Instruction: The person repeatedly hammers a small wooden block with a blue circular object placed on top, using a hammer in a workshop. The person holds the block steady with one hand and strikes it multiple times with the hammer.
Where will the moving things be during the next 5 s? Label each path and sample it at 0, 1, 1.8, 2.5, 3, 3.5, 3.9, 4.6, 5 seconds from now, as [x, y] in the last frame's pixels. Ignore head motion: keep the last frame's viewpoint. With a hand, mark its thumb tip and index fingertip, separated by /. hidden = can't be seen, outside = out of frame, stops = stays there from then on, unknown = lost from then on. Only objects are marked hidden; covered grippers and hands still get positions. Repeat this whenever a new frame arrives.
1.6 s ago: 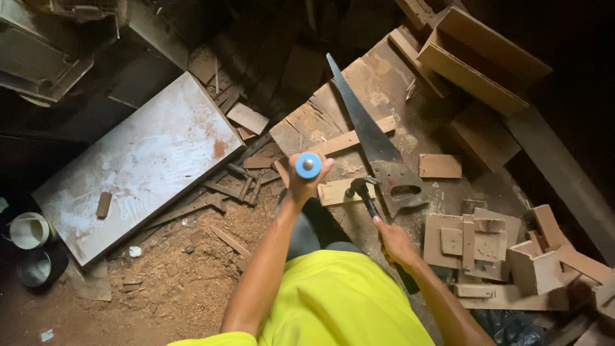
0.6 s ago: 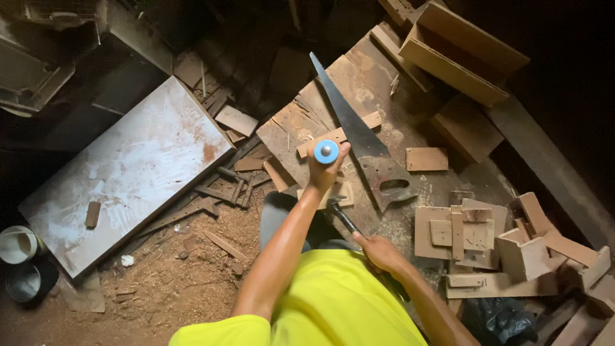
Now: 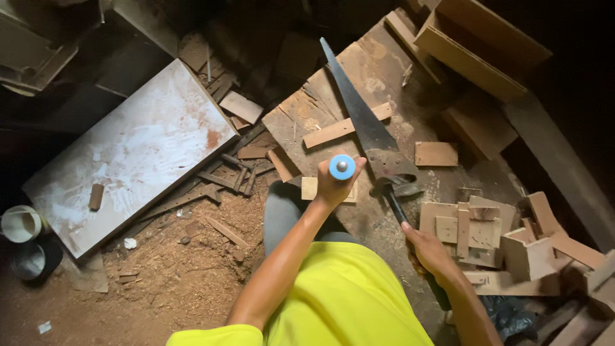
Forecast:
chisel with round blue handle end: [341, 167] [357, 166] [352, 169] [358, 172] [345, 160] [303, 163] [281, 182] [294, 191] [318, 164]
black claw hammer: [404, 223] [458, 216] [429, 216] [429, 223] [422, 217] [384, 247] [387, 242] [374, 213] [390, 229]
small pale wooden block: [330, 189] [330, 189] [330, 189] [330, 189] [330, 189] [326, 191] [328, 195] [344, 199] [347, 204]
left hand: [363, 161]/[350, 170] [374, 164]/[364, 167] [370, 165]/[361, 169] [372, 170]/[363, 173] [363, 156]/[353, 162] [324, 154]/[323, 163] [301, 169]/[299, 178] [313, 178]/[310, 188] [343, 161]/[329, 160]
right hand: [405, 225]/[412, 250] [455, 231]/[448, 257] [420, 227]/[428, 255] [422, 226]/[431, 253] [413, 226]/[423, 248] [376, 259]/[391, 264] [378, 252]/[396, 266] [365, 218]/[375, 231] [379, 235]/[390, 249]

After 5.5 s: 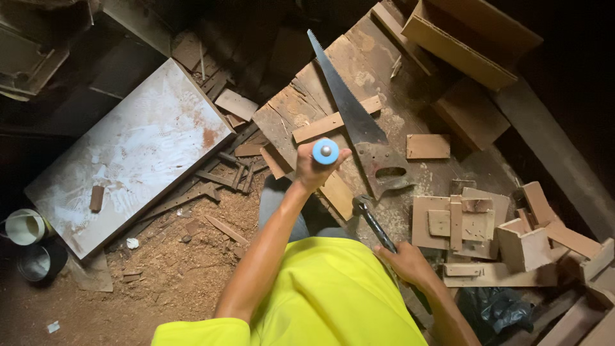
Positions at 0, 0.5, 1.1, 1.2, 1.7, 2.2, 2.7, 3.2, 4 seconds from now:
chisel with round blue handle end: [325, 152] [343, 165] [326, 166] [323, 168] [322, 169] [326, 171] [333, 176] [334, 173] [340, 175]
black claw hammer: [385, 242] [385, 239] [386, 237] [386, 236] [385, 236] [392, 225] [397, 216] [398, 218] [400, 210]
left hand: [347, 154]/[342, 156] [366, 178]/[350, 179] [348, 182]/[346, 175] [344, 183]/[342, 177] [340, 183]/[339, 177] [349, 183]/[341, 179] [353, 183]/[350, 173] [347, 176]/[341, 173] [353, 177]/[345, 173]
right hand: [376, 249]/[392, 265] [375, 247]/[389, 259] [378, 245]/[392, 257] [378, 244]/[392, 256] [378, 243]/[391, 256] [382, 235]/[390, 245] [399, 222]/[407, 243] [406, 235]/[415, 254] [403, 222]/[411, 242]

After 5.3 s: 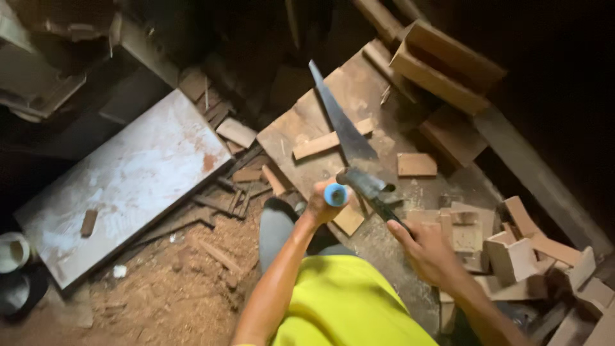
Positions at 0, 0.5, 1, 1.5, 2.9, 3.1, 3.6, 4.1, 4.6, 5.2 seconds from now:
chisel with round blue handle end: [335, 195] [313, 184] [309, 203] [314, 204] [331, 208] [331, 204] [333, 205] [337, 206] [343, 204] [327, 201]
black claw hammer: [392, 219] [374, 240] [371, 235] [372, 235] [395, 242] [389, 242] [408, 253] [392, 239] [406, 231] [393, 233]
left hand: [349, 195]/[346, 187] [332, 181]/[328, 186] [329, 197]/[323, 204] [334, 197]/[326, 205] [346, 206]/[342, 203] [345, 202]/[337, 204] [347, 200]/[340, 199] [347, 205]/[341, 204] [354, 205]/[346, 200] [343, 198]/[335, 201]
right hand: [398, 227]/[410, 252] [373, 239]/[380, 263] [373, 238]/[380, 264] [375, 238]/[383, 264] [404, 259]/[397, 245] [400, 259]/[398, 253] [404, 255]/[402, 251] [408, 260]/[408, 259] [419, 259]/[416, 239] [393, 253]/[396, 256]

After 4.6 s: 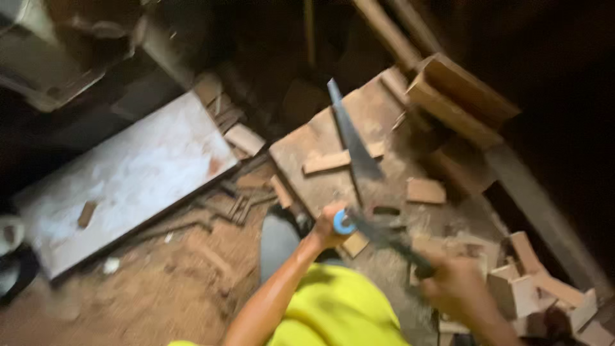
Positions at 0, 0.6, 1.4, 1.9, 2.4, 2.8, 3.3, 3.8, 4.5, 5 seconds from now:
chisel with round blue handle end: [344, 222] [327, 218] [302, 204] [307, 216] [328, 222] [340, 200] [335, 214] [337, 222] [338, 226] [349, 236]
black claw hammer: [406, 253] [391, 254] [377, 283] [393, 264] [389, 265] [391, 262] [384, 281] [383, 277] [388, 276] [422, 290]
left hand: [354, 224]/[347, 218] [344, 216]/[336, 219] [321, 200]/[316, 207] [329, 211]/[322, 219] [351, 217]/[339, 222] [359, 211]/[354, 204] [358, 218]/[344, 219] [359, 226]/[343, 227] [358, 227]/[346, 229] [368, 240]/[364, 229]
right hand: [418, 283]/[415, 262] [390, 274]/[393, 278] [373, 289]/[393, 304] [390, 272]/[403, 293] [387, 273]/[398, 292] [387, 275]/[398, 294] [381, 292]/[394, 309] [380, 287]/[394, 303] [383, 286]/[389, 300] [410, 281]/[404, 268]

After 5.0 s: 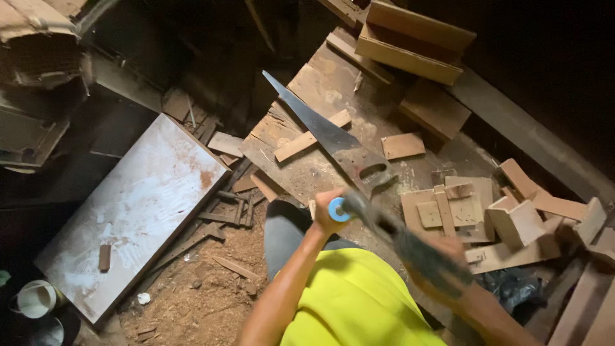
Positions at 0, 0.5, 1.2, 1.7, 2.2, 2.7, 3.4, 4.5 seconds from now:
chisel with round blue handle end: [339, 210] [350, 201] [349, 201] [341, 194] [307, 180] [326, 209] [335, 205] [351, 200]
black claw hammer: [413, 250] [403, 239] [402, 239] [408, 230] [393, 230] [384, 229] [398, 206] [398, 239]
left hand: [359, 210]/[353, 200] [365, 197]/[358, 195] [359, 199]/[359, 199] [356, 186]/[347, 191] [326, 170]/[322, 180] [345, 197]/[337, 204] [350, 195]/[341, 201] [362, 194]/[350, 199]
right hand: [399, 244]/[393, 232] [426, 264]/[424, 262] [427, 266]/[423, 264] [424, 254]/[431, 257] [391, 244]/[398, 248] [384, 244]/[392, 251] [409, 234]/[408, 229] [413, 272]/[418, 271]

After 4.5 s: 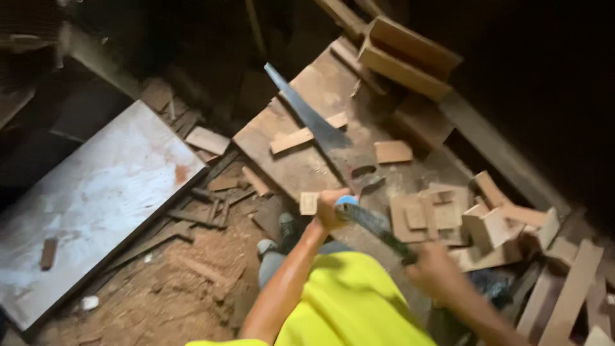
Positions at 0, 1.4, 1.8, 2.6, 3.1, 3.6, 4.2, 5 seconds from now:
chisel with round blue handle end: [346, 206] [342, 206] [340, 202] [307, 214] [297, 206] [305, 207] [322, 208] [329, 204]
black claw hammer: [392, 242] hidden [414, 218] [374, 241] [370, 236] [366, 237] [366, 233] [425, 201]
left hand: [357, 200]/[345, 205] [353, 201]/[340, 205] [354, 194]/[343, 202] [329, 202]/[323, 212] [314, 193]/[313, 201] [325, 196]/[319, 205] [344, 203]/[328, 209] [346, 199]/[331, 204]
right hand: [408, 274]/[411, 272] [418, 251]/[420, 253] [409, 247]/[416, 251] [375, 243]/[384, 263] [368, 237]/[378, 257] [365, 237]/[374, 257] [365, 234]/[375, 254] [413, 224]/[421, 215]

